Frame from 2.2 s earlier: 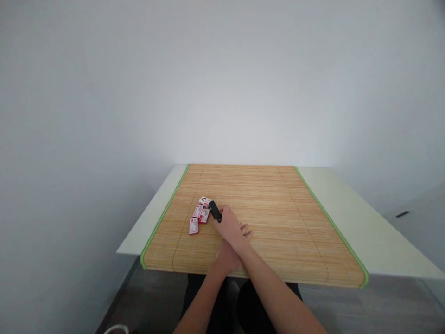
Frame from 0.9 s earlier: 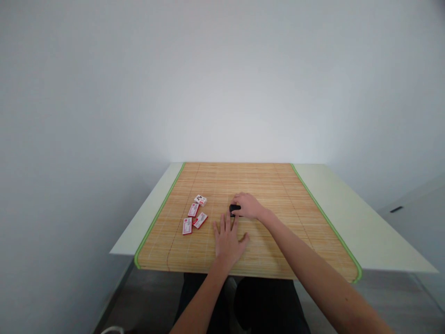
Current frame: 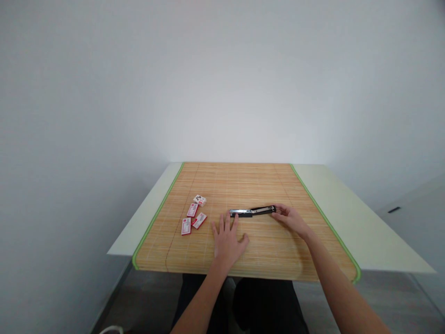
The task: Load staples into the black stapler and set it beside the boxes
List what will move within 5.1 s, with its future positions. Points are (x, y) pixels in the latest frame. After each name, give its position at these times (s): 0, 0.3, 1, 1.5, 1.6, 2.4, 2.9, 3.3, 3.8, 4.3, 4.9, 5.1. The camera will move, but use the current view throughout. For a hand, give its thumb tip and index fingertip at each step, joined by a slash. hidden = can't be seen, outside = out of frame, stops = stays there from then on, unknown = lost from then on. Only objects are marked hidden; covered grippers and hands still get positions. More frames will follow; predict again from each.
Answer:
red and white staple box: (199, 221) (199, 221) (220, 228) (245, 233) (245, 233) (246, 234) (246, 234) (239, 233) (236, 234) (236, 234) (244, 233) (244, 233)
strip of silver staples: hidden hidden hidden hidden hidden hidden hidden hidden hidden (238, 232) (248, 229) (248, 227)
left hand: (244, 235)/(240, 215) (228, 231)/(226, 217) (220, 234)/(224, 226) (239, 241)/(238, 225) (238, 240)/(238, 228) (241, 241)/(239, 230) (233, 240)/(231, 230) stops
right hand: (274, 214)/(271, 208) (277, 218)/(279, 206) (279, 226)/(279, 216) (272, 231)/(270, 225) (266, 237)/(264, 233) (256, 239)/(252, 230) (261, 238)/(258, 226) (238, 234)/(235, 233) (236, 236)/(234, 234) (236, 235)/(235, 234) (249, 229)/(248, 227) (247, 230)/(246, 227)

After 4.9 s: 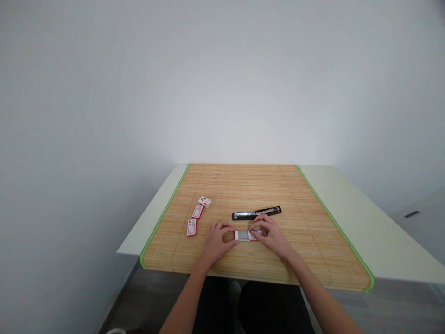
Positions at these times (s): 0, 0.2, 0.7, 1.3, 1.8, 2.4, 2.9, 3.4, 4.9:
strip of silver staples: (253, 231) (253, 229) (252, 228) (252, 227) (252, 227) (251, 228) (251, 228) (244, 215) (244, 221)
left hand: (238, 242)/(237, 232) (238, 242)/(237, 232) (238, 242)/(237, 232) (238, 242)/(236, 231) (244, 244)/(241, 233) (245, 243)/(242, 232) (245, 244)/(242, 231) (237, 223)/(235, 211) (241, 228)/(239, 218)
right hand: (254, 232)/(253, 230) (253, 233)/(252, 230) (253, 233)/(251, 231) (263, 237)/(260, 228) (258, 241)/(254, 233) (251, 239)/(249, 230) (247, 235)/(245, 233) (249, 217)/(247, 214) (247, 222)/(246, 220)

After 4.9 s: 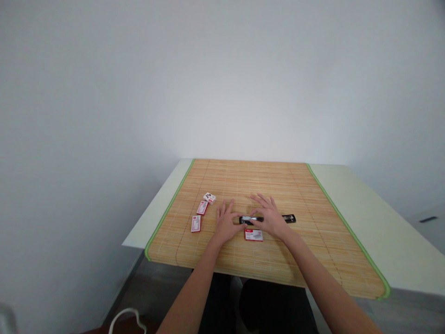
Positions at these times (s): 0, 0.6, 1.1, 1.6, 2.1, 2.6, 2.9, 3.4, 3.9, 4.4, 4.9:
black stapler: (264, 220) (265, 220) (267, 221) (255, 218) (254, 220) (257, 218) (265, 223) (264, 229) stops
red and white staple box: (254, 235) (254, 235) (254, 235) (254, 235) (254, 235) (254, 235) (251, 232) (242, 227) (247, 230) (255, 236) (255, 236)
left hand: (246, 227)/(245, 216) (247, 226)/(244, 217) (246, 227)/(244, 216) (247, 227)/(245, 217) (247, 227)/(244, 216) (246, 234)/(244, 224) (247, 239)/(245, 229) (244, 239)/(240, 220) (248, 241)/(244, 222) (256, 249)/(253, 228) (255, 248)/(253, 228)
right hand: (253, 220)/(252, 218) (256, 224)/(253, 219) (289, 225)/(286, 216) (260, 218)/(259, 210) (257, 222)/(254, 214) (270, 227)/(269, 223) (268, 236)/(276, 239) (262, 241)/(272, 247) (266, 246)/(269, 236) (270, 248)/(268, 233) (268, 248)/(269, 232)

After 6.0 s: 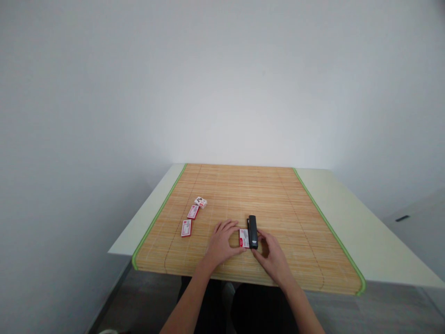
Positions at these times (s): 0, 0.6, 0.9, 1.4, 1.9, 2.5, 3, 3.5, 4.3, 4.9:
red and white staple box: (186, 227) (187, 227) (189, 230) (241, 235) (244, 237) (245, 237) (244, 237) (244, 237) hidden hidden
red and white staple box: (193, 212) (193, 212) (193, 212) (193, 212) (193, 212) (193, 212) (194, 209) (193, 222) (244, 235) (244, 235)
left hand: (245, 250)/(243, 230) (194, 233)/(188, 219) (190, 238)/(186, 224) (245, 247)/(238, 228) (249, 250)/(243, 230) (248, 253)/(242, 227) (205, 216)/(203, 212) (197, 230)/(196, 213) (251, 251)/(248, 225) (249, 249)/(246, 235)

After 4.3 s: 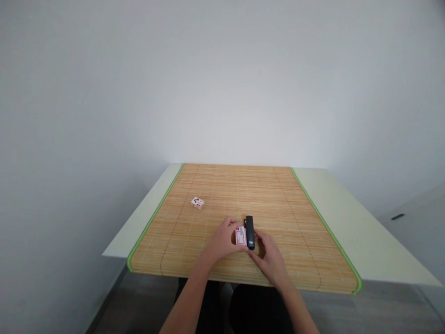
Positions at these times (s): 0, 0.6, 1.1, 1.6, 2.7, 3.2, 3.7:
black stapler: (250, 232) (250, 232) (250, 232) (250, 232) (250, 232) (250, 233) (279, 231)
red and white staple box: (241, 236) (241, 236) (242, 236) (241, 237) (242, 237) (241, 237) (272, 236)
small white patterned box: (197, 202) (197, 202) (197, 202) (197, 202) (240, 221) (240, 221) (267, 220)
left hand: (248, 252)/(245, 225) (246, 250)/(243, 236) (245, 255)/(243, 232) (203, 205)/(196, 197) (242, 218)/(248, 218) (233, 225)/(240, 219) (268, 221)/(276, 218)
right hand: (251, 250)/(254, 231) (251, 249)/(253, 231) (250, 249)/(253, 232) (249, 249)/(254, 231) (248, 249)/(251, 236) (246, 251)/(252, 230) (277, 248)/(279, 230)

